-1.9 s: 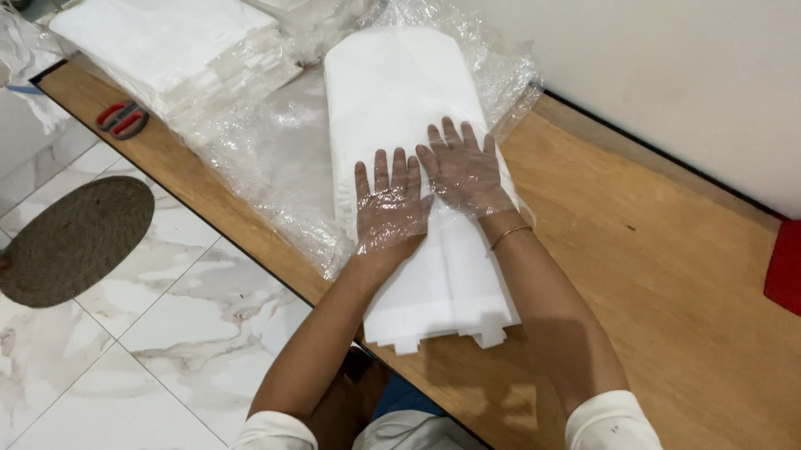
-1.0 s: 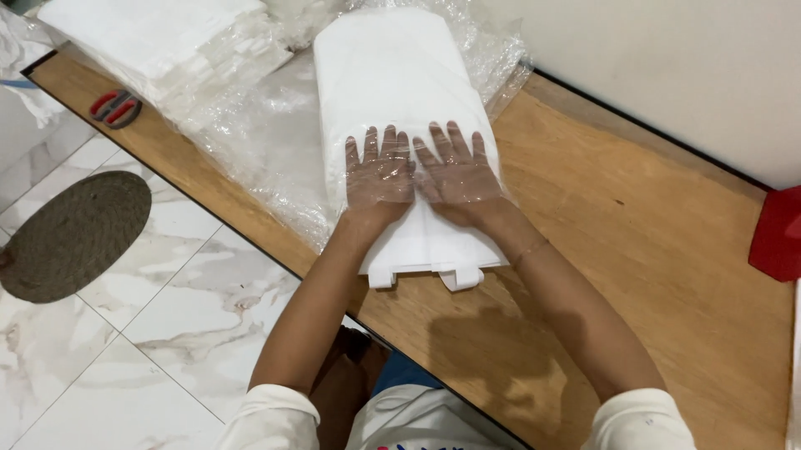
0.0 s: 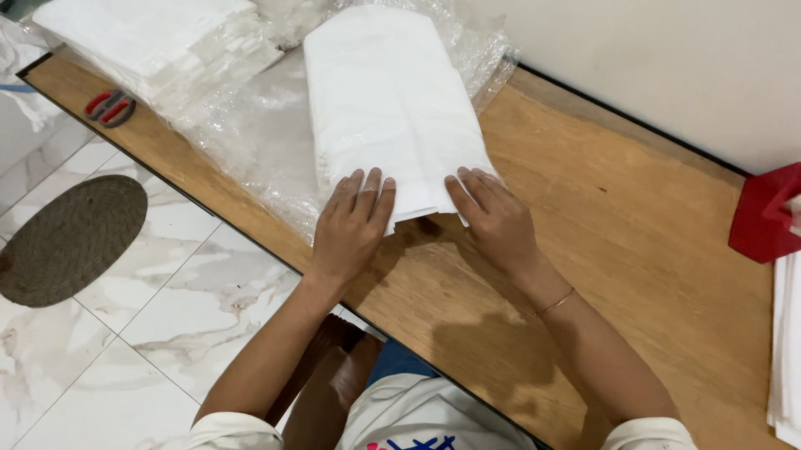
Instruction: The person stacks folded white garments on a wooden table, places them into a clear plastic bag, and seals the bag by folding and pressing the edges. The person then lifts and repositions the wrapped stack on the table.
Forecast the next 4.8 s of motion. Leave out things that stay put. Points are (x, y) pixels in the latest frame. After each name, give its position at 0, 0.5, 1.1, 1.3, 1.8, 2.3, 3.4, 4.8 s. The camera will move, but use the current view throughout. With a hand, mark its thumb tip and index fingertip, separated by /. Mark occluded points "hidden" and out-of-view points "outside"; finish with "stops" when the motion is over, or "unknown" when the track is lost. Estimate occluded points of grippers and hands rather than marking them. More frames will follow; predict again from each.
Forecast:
stack of folded white garments: (393, 119) (390, 108) (391, 106) (391, 106) (389, 112) (384, 112) (387, 106) (390, 102)
left hand: (384, 201)/(392, 183) (381, 162)/(381, 159) (392, 175)/(392, 173) (400, 184)/(398, 182) (384, 214)/(385, 203) (363, 218)/(368, 185) (358, 178)/(360, 186) (406, 207)/(376, 157)
right hand: (464, 203)/(442, 177) (431, 203)/(422, 188) (424, 173)/(413, 172) (434, 152)/(415, 159) (402, 191)/(399, 177) (405, 199)/(405, 172) (409, 227)/(414, 193) (413, 195)/(423, 164)

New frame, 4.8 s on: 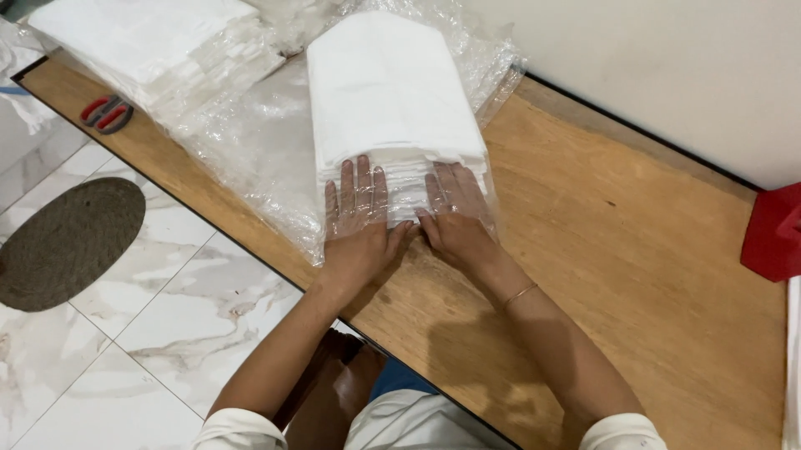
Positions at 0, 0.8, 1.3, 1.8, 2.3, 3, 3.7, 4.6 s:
stack of folded white garments: (394, 115) (394, 111) (394, 116) (397, 121) (399, 120) (639, 198) (661, 252) (638, 251)
clear plastic bag: (398, 125) (396, 120) (397, 125) (399, 136) (402, 136) (627, 222) (651, 267) (627, 269)
left hand: (410, 224)/(380, 172) (414, 239)/(394, 187) (413, 248)/(392, 195) (298, 140)/(292, 141) (355, 102)/(327, 107) (586, 196)/(559, 149) (602, 134)/(592, 139) (604, 134)/(593, 140)
right hand: (417, 211)/(428, 179) (418, 217)/(436, 179) (416, 230)/(433, 180) (543, 135)/(527, 135) (461, 117)/(463, 118) (736, 264)/(737, 242) outside/(794, 259) (761, 239)/(766, 221)

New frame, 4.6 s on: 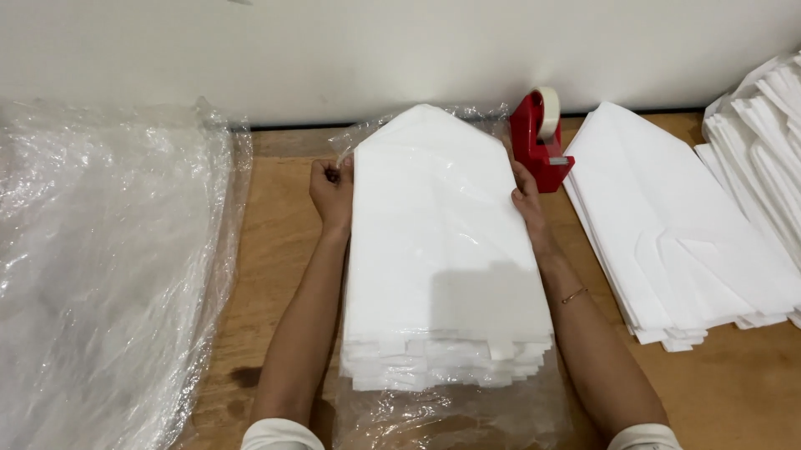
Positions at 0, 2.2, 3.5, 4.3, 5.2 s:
stack of folded white garments: (441, 247) (438, 262) (440, 269) (438, 265) (436, 247)
clear plastic bag: (443, 269) (441, 277) (444, 308) (442, 282) (440, 270)
left hand: (345, 161)/(341, 171) (322, 290)/(336, 253) outside outside/(460, 449) outside/(465, 438)
right hand: (512, 185)/(512, 161) (569, 282)/(541, 248) (440, 373)/(418, 340) (432, 421)/(433, 387) (426, 381)/(434, 368)

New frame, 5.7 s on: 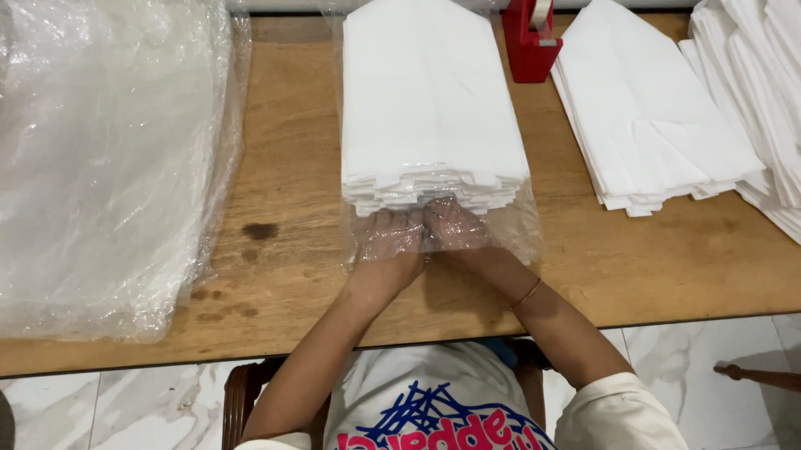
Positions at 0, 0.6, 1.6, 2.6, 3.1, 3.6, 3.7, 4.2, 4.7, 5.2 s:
left hand: (427, 228)/(413, 223) (425, 233)/(416, 220) (433, 224)/(424, 197) (452, 221)/(444, 178) (445, 216)/(450, 178) (443, 214)/(453, 179) (437, 217)/(451, 180) (452, 228)/(451, 184) (457, 213)/(451, 167) (442, 230)/(444, 215)
right hand: (418, 227)/(424, 214) (445, 228)/(454, 214) (445, 181)/(451, 180) (456, 215)/(457, 208) (466, 199)/(472, 181) (468, 180)/(465, 178) (470, 184)/(471, 181) (452, 207)/(453, 193) (437, 206)/(438, 212) (428, 211)/(448, 197)

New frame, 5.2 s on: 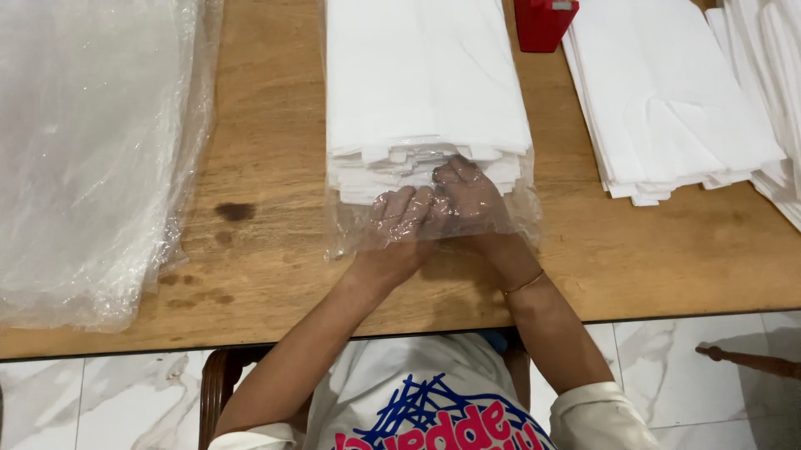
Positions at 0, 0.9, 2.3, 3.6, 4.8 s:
left hand: (434, 225)/(437, 209) (410, 216)/(411, 210) (412, 217)/(409, 192) (430, 250)/(426, 233) (431, 259)/(429, 260)
right hand: (419, 204)/(442, 189) (429, 238)/(428, 203) (469, 190)/(454, 175) (403, 215)/(405, 157) (401, 197)/(401, 147)

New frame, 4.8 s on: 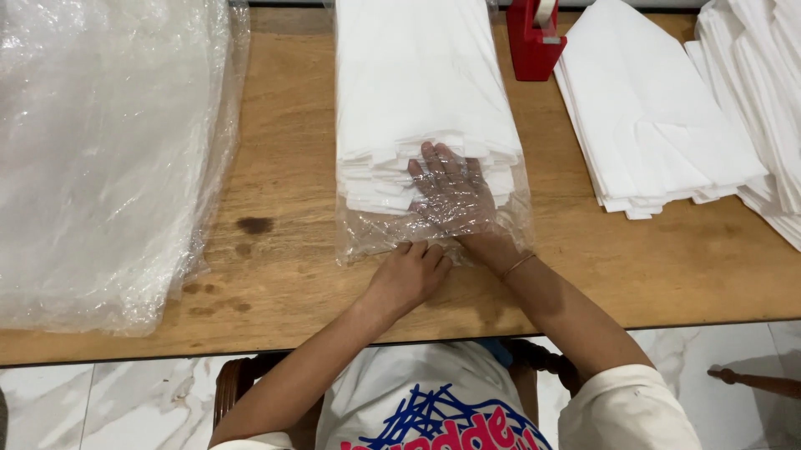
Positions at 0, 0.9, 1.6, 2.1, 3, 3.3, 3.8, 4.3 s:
stack of folded white garments: (424, 94) (429, 92) (434, 86) (432, 88) (433, 80) (432, 89) (437, 87) (410, 106)
clear plastic bag: (428, 119) (432, 111) (438, 106) (436, 110) (435, 105) (433, 114) (439, 111) (417, 128)
left hand: (437, 266)/(435, 267) (475, 206)/(480, 196) (476, 207)/(484, 197) (444, 212)/(457, 203) (511, 228)/(521, 210) (521, 243)/(517, 235) (359, 233)/(369, 191) (323, 158)/(322, 141)
right hand: (409, 209)/(409, 163) (421, 181)/(411, 151) (418, 195)/(408, 163) (417, 199)/(403, 174) (432, 180)/(403, 167) (408, 206)/(399, 174) (409, 200)/(406, 163) (419, 207)/(418, 188)

